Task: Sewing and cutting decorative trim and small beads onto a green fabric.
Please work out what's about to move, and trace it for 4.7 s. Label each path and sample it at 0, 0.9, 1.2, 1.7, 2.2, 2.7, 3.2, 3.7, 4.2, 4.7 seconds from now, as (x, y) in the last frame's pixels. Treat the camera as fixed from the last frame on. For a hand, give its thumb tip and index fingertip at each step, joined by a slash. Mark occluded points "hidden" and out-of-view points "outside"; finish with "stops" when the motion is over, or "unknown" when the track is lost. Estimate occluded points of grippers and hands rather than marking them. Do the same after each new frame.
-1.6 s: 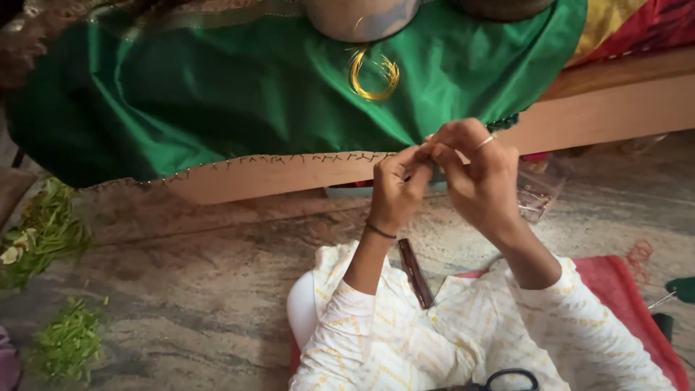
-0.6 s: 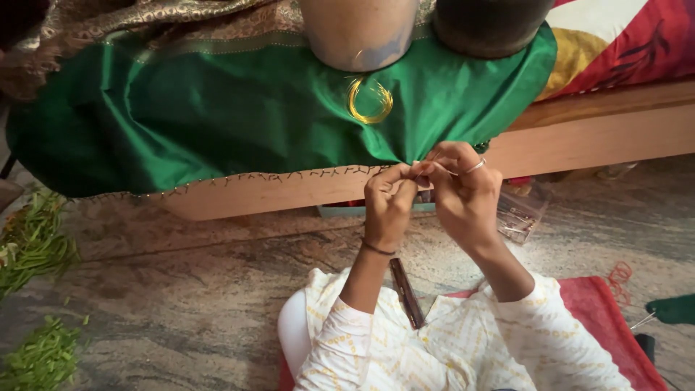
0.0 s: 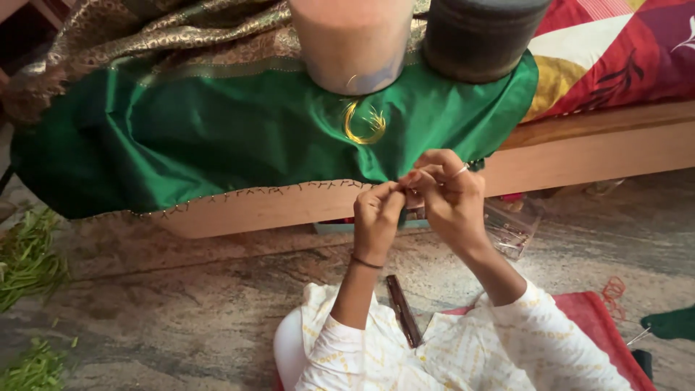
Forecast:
green satin fabric: (282, 128) (284, 129) (288, 127) (296, 132) (293, 130) (299, 131) (299, 127) stops
green thread tassel with needle: (409, 191) (400, 197) (396, 216) (399, 216) (399, 214) (403, 210) (406, 209) (407, 212) (401, 212) (400, 202)
left hand: (400, 192)/(414, 191) (398, 208)/(390, 174) (392, 208)/(383, 209) (394, 215)/(383, 222) (386, 209)/(386, 201) (386, 204)/(392, 205) (393, 196)/(404, 192) (395, 202)/(394, 198) (396, 207)/(406, 210) (393, 213)/(391, 206)
right hand: (420, 172)/(419, 164) (430, 165)/(429, 156) (409, 243)/(402, 240) (408, 202)/(403, 205) (399, 223)/(390, 221) (404, 220)/(394, 220) (417, 228)/(401, 230) (423, 243)/(415, 252) (405, 250)/(398, 252) (399, 206)/(389, 206)

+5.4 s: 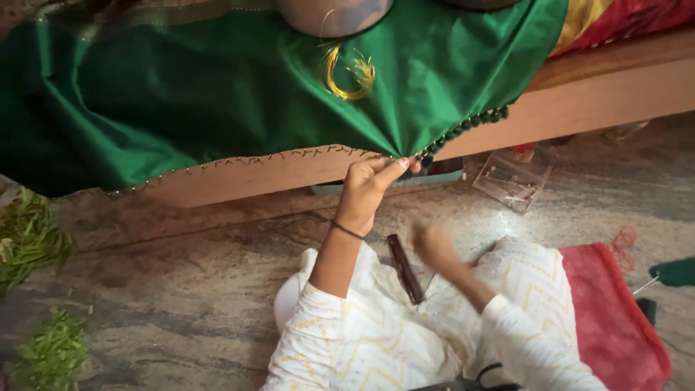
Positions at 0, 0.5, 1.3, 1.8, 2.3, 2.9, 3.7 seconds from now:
brown comb: (406, 269) (416, 242) (468, 204) (482, 182) (470, 192) (446, 300) (437, 315)
left hand: (403, 162)/(415, 165) (395, 162)/(409, 165) (398, 161)/(410, 165) (396, 157)/(406, 163) (401, 162)/(400, 165) (400, 166)/(408, 169) (388, 169)/(404, 165)
right hand: (414, 236)/(414, 230) (417, 255)/(420, 247) (467, 190)/(446, 175) (472, 193)/(468, 189) (465, 185)/(448, 183) (439, 282)/(435, 282) (401, 182)/(390, 182)

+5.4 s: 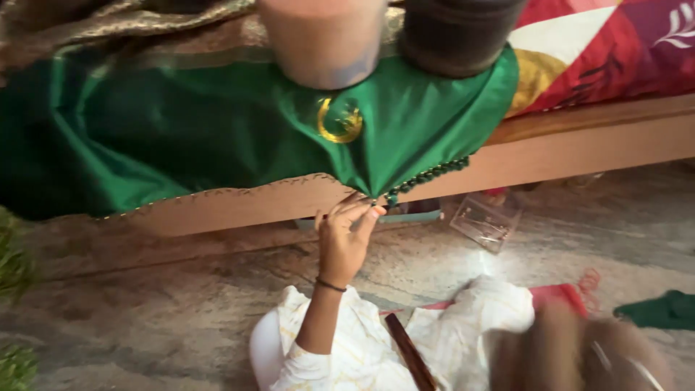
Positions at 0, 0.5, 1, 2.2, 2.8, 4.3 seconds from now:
green satin fabric: (266, 125) (280, 122) (288, 125) (286, 122) (283, 124) (289, 118)
green thread tassel with needle: (374, 203) (380, 207) (385, 204) (379, 209) (400, 210) (398, 207)
left hand: (377, 211)/(380, 213) (384, 213)/(386, 213) (388, 210)/(389, 211) (368, 206)/(378, 201) (386, 199)/(400, 203) (391, 196)/(402, 196)

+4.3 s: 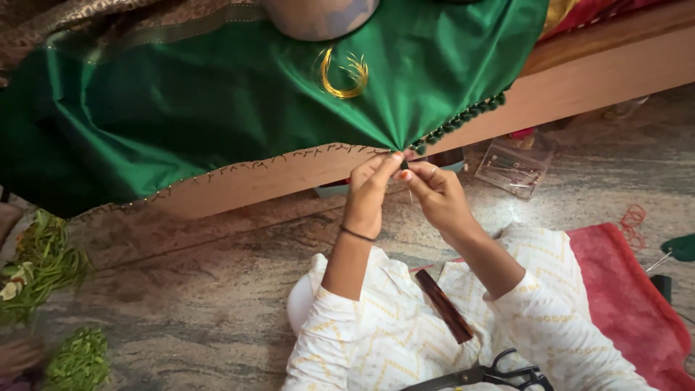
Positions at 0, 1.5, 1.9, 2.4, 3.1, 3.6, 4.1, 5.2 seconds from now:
brown comb: (444, 306) (457, 196) (468, 180) (466, 186) (441, 154) (424, 291) (397, 223) (397, 223)
green thread tassel with needle: (405, 167) (395, 168) (397, 169) (399, 168) (401, 167) (397, 166) (397, 173) (394, 153)
left hand: (395, 157)/(408, 155) (393, 158)/(403, 155) (392, 156)/(403, 152) (394, 155)/(407, 155) (392, 152)/(403, 152) (396, 162)/(405, 159) (394, 174)/(396, 169) (398, 156)/(400, 155)
right hand: (404, 175)/(396, 177) (437, 180)/(428, 178) (441, 167)/(426, 163) (441, 177)/(427, 172) (444, 174)/(416, 151) (426, 264)/(414, 261) (397, 159)/(387, 162) unknown

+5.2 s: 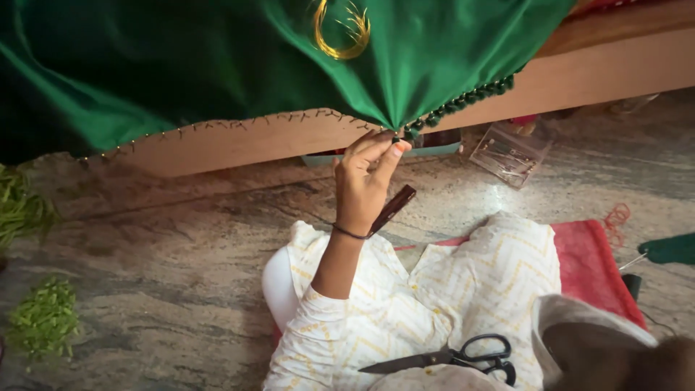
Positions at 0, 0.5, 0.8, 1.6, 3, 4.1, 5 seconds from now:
green satin fabric: (271, 52) (272, 46) (266, 45) (255, 49) (252, 57) (263, 49) (270, 57)
green thread tassel with needle: (395, 141) (395, 141) (392, 161) (384, 152) (379, 155) (384, 155) (398, 152)
left hand: (399, 145)/(402, 143) (398, 148)/(402, 144) (390, 153)/(401, 154) (387, 161)/(389, 160) (381, 163)/(380, 159) (383, 160)/(381, 154) (395, 157)/(392, 159)

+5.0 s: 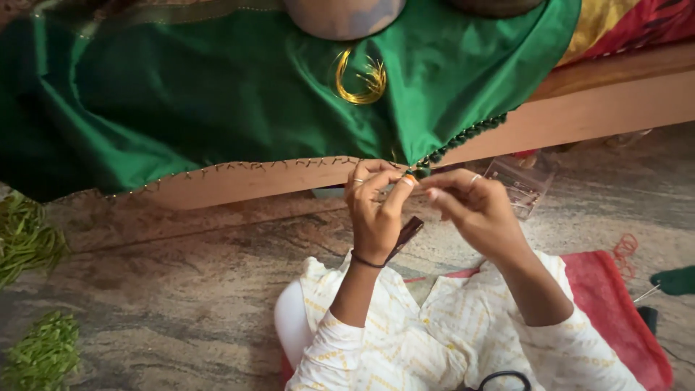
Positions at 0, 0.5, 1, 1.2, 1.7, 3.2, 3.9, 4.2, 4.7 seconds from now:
green thread tassel with needle: (410, 176) (404, 172) (405, 176) (410, 177) (415, 177) (414, 177) (425, 183) hidden hidden
single gold thread strand: (419, 181) (407, 177) (408, 173) (403, 173) (401, 167) (407, 172) (402, 166) (378, 154) hidden
left hand: (407, 181)/(404, 183) (407, 182)/(404, 184) (420, 195)/(413, 180) (398, 184)/(399, 175) (410, 185)/(411, 178) (400, 172)/(398, 172) (424, 179)/(424, 173) (410, 172)/(410, 166) (412, 172)/(408, 165)
right hand: (431, 189)/(426, 183) (418, 180)/(411, 177) (416, 173)/(415, 174) (419, 176)/(419, 176) (424, 184)/(425, 185) (436, 179)/(438, 181) (437, 179)/(438, 176) (425, 174)/(431, 159) (427, 173)/(427, 165)

